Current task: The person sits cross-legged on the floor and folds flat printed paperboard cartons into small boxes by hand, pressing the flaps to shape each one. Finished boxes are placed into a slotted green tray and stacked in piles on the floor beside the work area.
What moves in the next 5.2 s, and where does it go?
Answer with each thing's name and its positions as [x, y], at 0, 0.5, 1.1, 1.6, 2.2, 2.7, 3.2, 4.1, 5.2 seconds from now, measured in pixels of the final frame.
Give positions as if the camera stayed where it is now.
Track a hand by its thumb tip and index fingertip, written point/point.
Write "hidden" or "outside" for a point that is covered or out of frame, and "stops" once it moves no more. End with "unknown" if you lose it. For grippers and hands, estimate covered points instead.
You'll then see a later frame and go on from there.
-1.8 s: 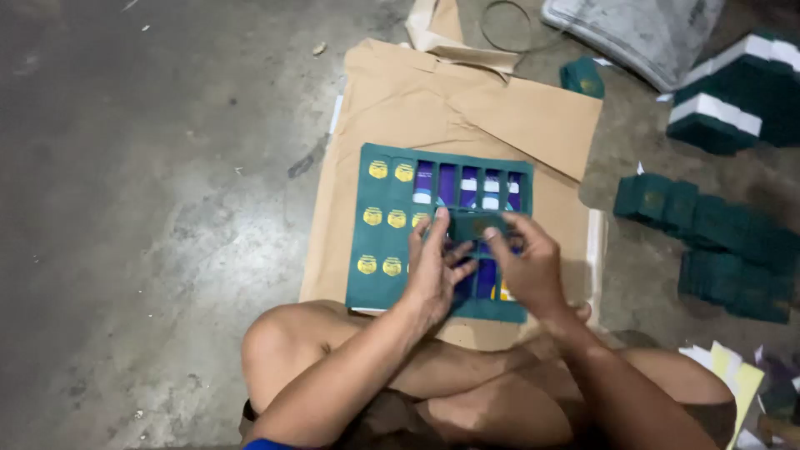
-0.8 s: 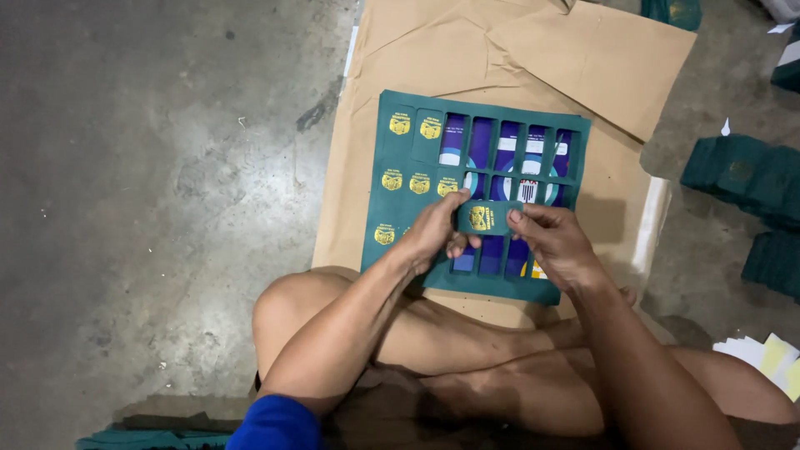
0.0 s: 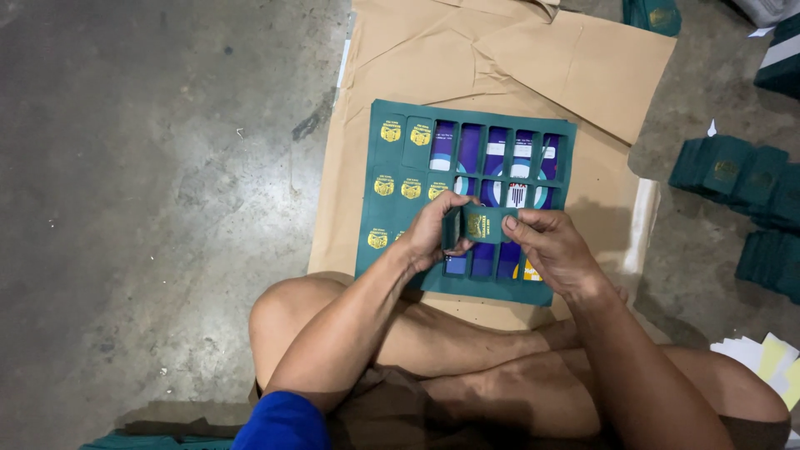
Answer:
stack of green printed cards: [482, 224] [480, 224] [464, 214] [483, 201] [465, 209] [477, 212] [482, 214] stops
left hand: [461, 194]/[477, 208] [463, 194]/[479, 208] [454, 175]/[462, 182] [441, 177]/[454, 170] [459, 182]/[462, 186] [447, 184]/[473, 204] [453, 189]/[471, 219] [460, 179]/[471, 199] [470, 185]/[481, 197]
right hand: [512, 222]/[503, 226] [518, 220]/[514, 228] [521, 200]/[486, 197] [495, 215]/[501, 191] [482, 225]/[481, 195] [500, 212]/[496, 216] [512, 210]/[500, 211] [507, 211]/[501, 197] [508, 209]/[503, 187]

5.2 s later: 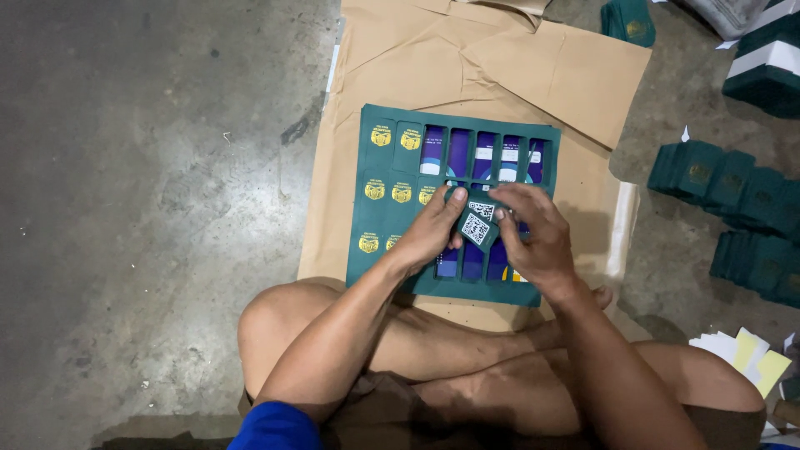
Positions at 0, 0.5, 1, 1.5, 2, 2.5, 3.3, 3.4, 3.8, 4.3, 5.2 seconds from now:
stack of green printed cards: [476, 219] [475, 218] [479, 216] [475, 213] [475, 214] [475, 215] [416, 172] [415, 172] [411, 182] [435, 187] [464, 179]
green card with QR code: hidden hidden hidden hidden [489, 200] [482, 202] [460, 175] [478, 169] [701, 245] [757, 415] hidden
left hand: [462, 188]/[472, 200] [464, 190]/[468, 198] [459, 190]/[469, 202] [451, 185]/[464, 194] [451, 185]/[465, 194] [455, 185]/[465, 195] [385, 153]/[406, 169] [384, 155]/[404, 171] [395, 160]/[395, 197] [417, 176]/[435, 194] [436, 156]/[451, 174]
right hand: [499, 211]/[495, 190] [493, 218]/[496, 189] [504, 209]/[507, 198] [499, 228]/[491, 189] [497, 224]/[507, 186] [499, 215]/[504, 198] [465, 186]/[470, 180] [488, 176]/[489, 174] [696, 270]/[702, 259] [735, 427]/[728, 415] [722, 57]/[728, 47]

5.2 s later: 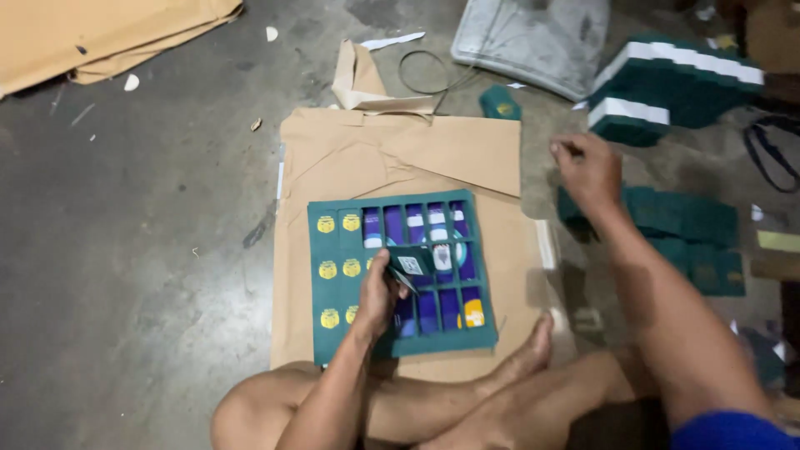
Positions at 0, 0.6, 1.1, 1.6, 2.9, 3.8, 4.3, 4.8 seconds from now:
stack of green printed cards: [410, 265] [406, 249] [409, 248] [403, 255] [401, 261] [404, 268] stops
green card with QR code: [504, 106] [492, 99] [492, 98] [456, 157] hidden hidden hidden hidden
left hand: [383, 252]/[399, 263] [380, 235]/[400, 239] [381, 235]/[400, 242] [378, 242]/[392, 249] [393, 240]/[392, 239] [380, 243]/[395, 253] stops
right hand: [555, 147]/[557, 140] [497, 120]/[508, 113] [502, 114]/[507, 108] [478, 174]/[478, 148] [402, 265]/[411, 234] [420, 260]/[418, 267] [430, 257]/[428, 258] [435, 254]/[433, 258]

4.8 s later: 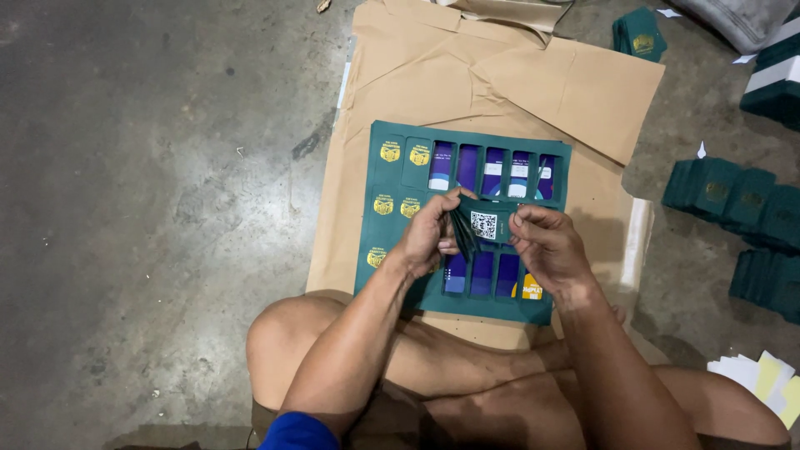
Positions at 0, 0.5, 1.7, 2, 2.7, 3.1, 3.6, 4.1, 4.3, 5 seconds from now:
stack of green printed cards: [481, 224] [480, 230] [475, 229] [475, 229] [483, 219] [512, 219] [655, 248] [795, 269] [784, 272] [776, 279]
left hand: [455, 197]/[472, 205] [462, 195]/[474, 214] [462, 197]/[478, 210] [462, 196]/[476, 212] [482, 201]/[478, 195] [531, 266]/[519, 183] [536, 288]/[529, 195] [513, 251]/[517, 197] [513, 247]/[521, 196] [513, 261]/[526, 213]
right hand: [517, 218]/[513, 221] [516, 224]/[512, 222] [516, 219]/[501, 222] [517, 219]/[499, 219] [488, 236]/[491, 221] [504, 237]/[517, 234] [623, 269]/[652, 269] [762, 283]/[776, 281] [772, 279]/[783, 278] [730, 281]/[780, 282]

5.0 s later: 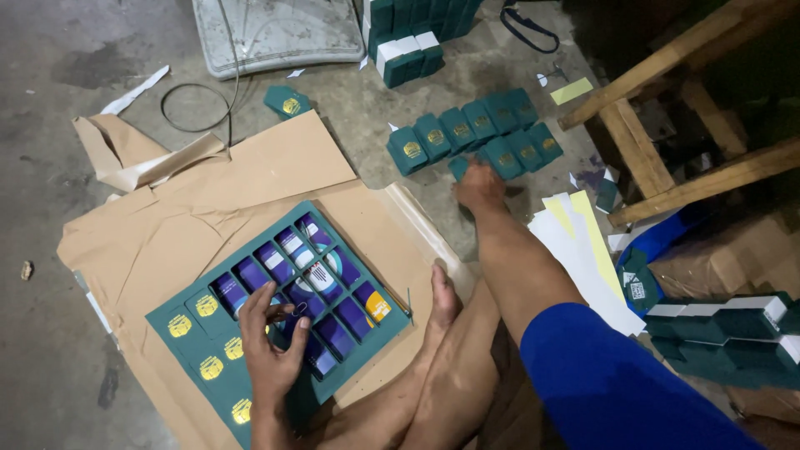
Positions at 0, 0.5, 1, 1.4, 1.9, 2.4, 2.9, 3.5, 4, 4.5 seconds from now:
stack of green printed cards: [462, 167] [459, 165] [452, 164] [441, 177] [426, 195] stops
left hand: [304, 318]/[272, 284] [301, 320]/[270, 285] [288, 317]/[258, 289] [207, 333]/[185, 322] [117, 389]/[97, 389] [172, 361]/[157, 352] [174, 357]/[163, 348] [174, 359]/[161, 351] stops
right hand: [452, 188]/[470, 165] [458, 182]/[465, 171] [450, 184]/[461, 159] [334, 206]/[340, 192] [194, 302]/[183, 291] [246, 356]/[247, 326] [252, 351]/[245, 349] [233, 349]/[225, 354] [227, 320]/[226, 335] [232, 313]/[223, 330]

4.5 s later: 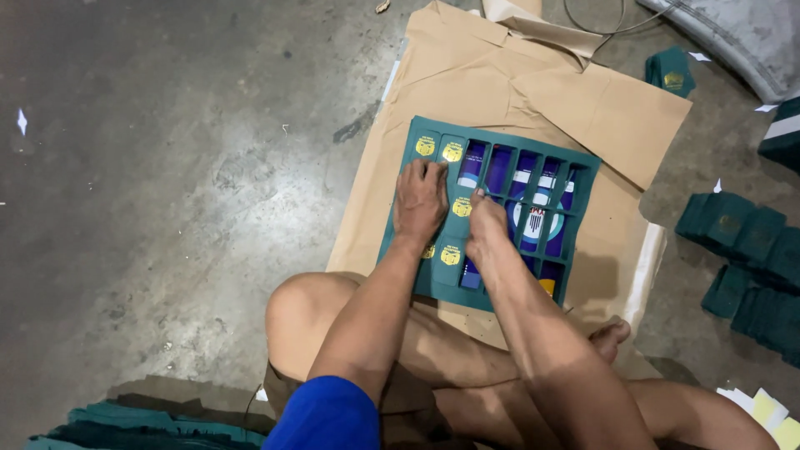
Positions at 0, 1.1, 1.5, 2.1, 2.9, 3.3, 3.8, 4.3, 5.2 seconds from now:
stack of green printed cards: [461, 212] [461, 197] [460, 207] [472, 198] [470, 201] [488, 217] [479, 220] [495, 213] [474, 212]
left hand: [445, 173]/[441, 168] [483, 203]/[451, 199] [468, 206]/[460, 196] [473, 207]/[469, 191] [486, 175]/[469, 164] [492, 183]/[491, 186] [473, 184]/[496, 214] [473, 180]/[493, 224] [481, 173]/[487, 186]
right hand: [479, 188]/[461, 191] [478, 182]/[472, 191] [481, 185]/[465, 189] [483, 209]/[494, 188] [492, 204]/[505, 187] [497, 230]/[508, 207] [510, 218]/[520, 208] [523, 203]/[527, 229] [498, 218]/[497, 198]

